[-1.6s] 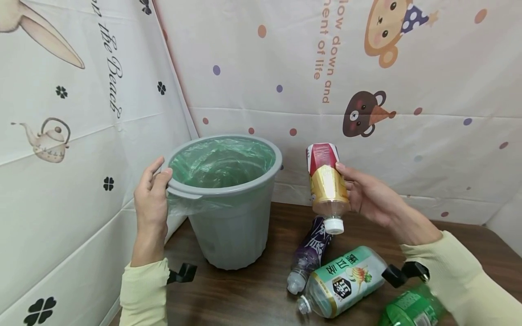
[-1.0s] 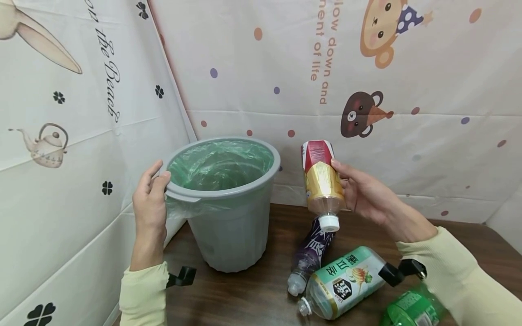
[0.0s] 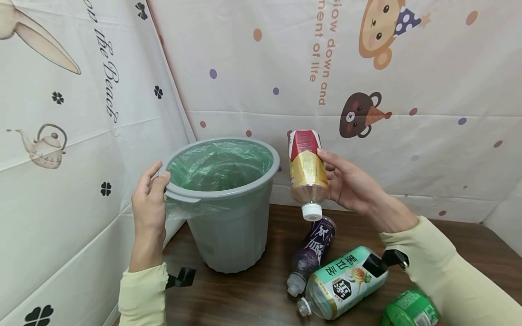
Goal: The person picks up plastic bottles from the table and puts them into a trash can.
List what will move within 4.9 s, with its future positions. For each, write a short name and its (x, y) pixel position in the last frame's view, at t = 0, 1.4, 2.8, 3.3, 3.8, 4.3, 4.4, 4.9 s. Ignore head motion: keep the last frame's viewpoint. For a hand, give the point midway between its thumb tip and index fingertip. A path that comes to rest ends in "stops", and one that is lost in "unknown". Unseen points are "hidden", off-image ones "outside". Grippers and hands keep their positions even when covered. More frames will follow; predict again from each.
red and gold labeled bottle: (308, 170) (291, 153) (269, 139) (259, 138) (252, 139) (247, 140) (247, 141) hidden
right hand: (317, 153) (299, 139) (279, 127) (268, 126) (260, 126) (254, 126) (253, 126) (258, 125)

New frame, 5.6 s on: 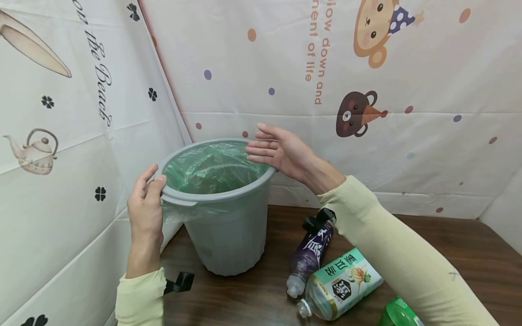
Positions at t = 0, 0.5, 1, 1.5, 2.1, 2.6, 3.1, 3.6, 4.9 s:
right hand: (257, 128) (268, 136) (282, 140) (303, 148) (333, 161) (362, 177) (390, 189) (404, 204) unknown

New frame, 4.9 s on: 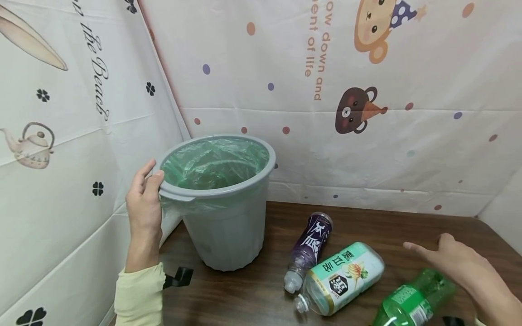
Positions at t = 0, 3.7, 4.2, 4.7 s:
green soda bottle with yellow cap: (410, 304) (424, 276) hidden hidden

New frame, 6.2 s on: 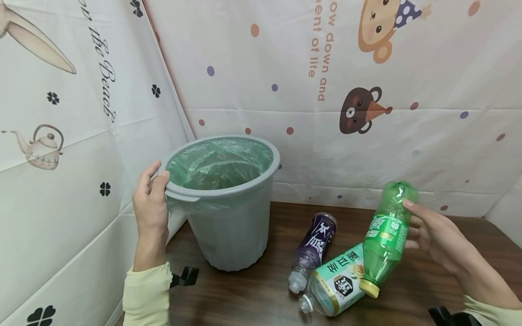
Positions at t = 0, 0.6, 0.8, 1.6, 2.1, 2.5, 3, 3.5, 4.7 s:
green soda bottle with yellow cap: (387, 234) (367, 219) (363, 218) (357, 214) (357, 210) (354, 204) (344, 197) (336, 193) (309, 171)

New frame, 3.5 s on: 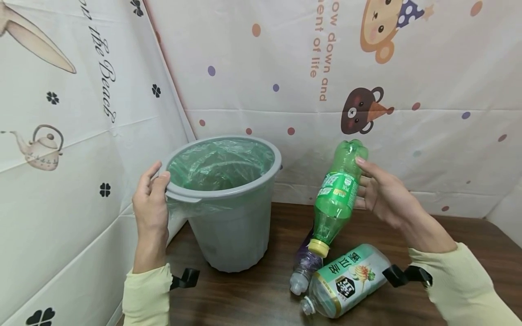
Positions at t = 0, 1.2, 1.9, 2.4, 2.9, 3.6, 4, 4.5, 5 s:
green soda bottle with yellow cap: (338, 194) (311, 171) (292, 158) (280, 151) (271, 145) (261, 144) (260, 144) (255, 143) (252, 145)
right hand: (356, 160) (331, 139) (316, 129) (308, 125) (300, 121) (290, 120) (288, 119) (282, 116) (276, 117)

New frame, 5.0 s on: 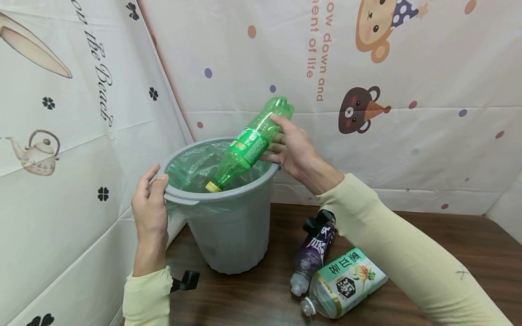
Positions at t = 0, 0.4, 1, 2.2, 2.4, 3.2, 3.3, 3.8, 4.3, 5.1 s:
green soda bottle with yellow cap: (250, 146) (247, 150) (225, 183) stops
right hand: (273, 117) (267, 118) (263, 121) (276, 126) (284, 128) (311, 141) (314, 144) (336, 161) (355, 175) (381, 194)

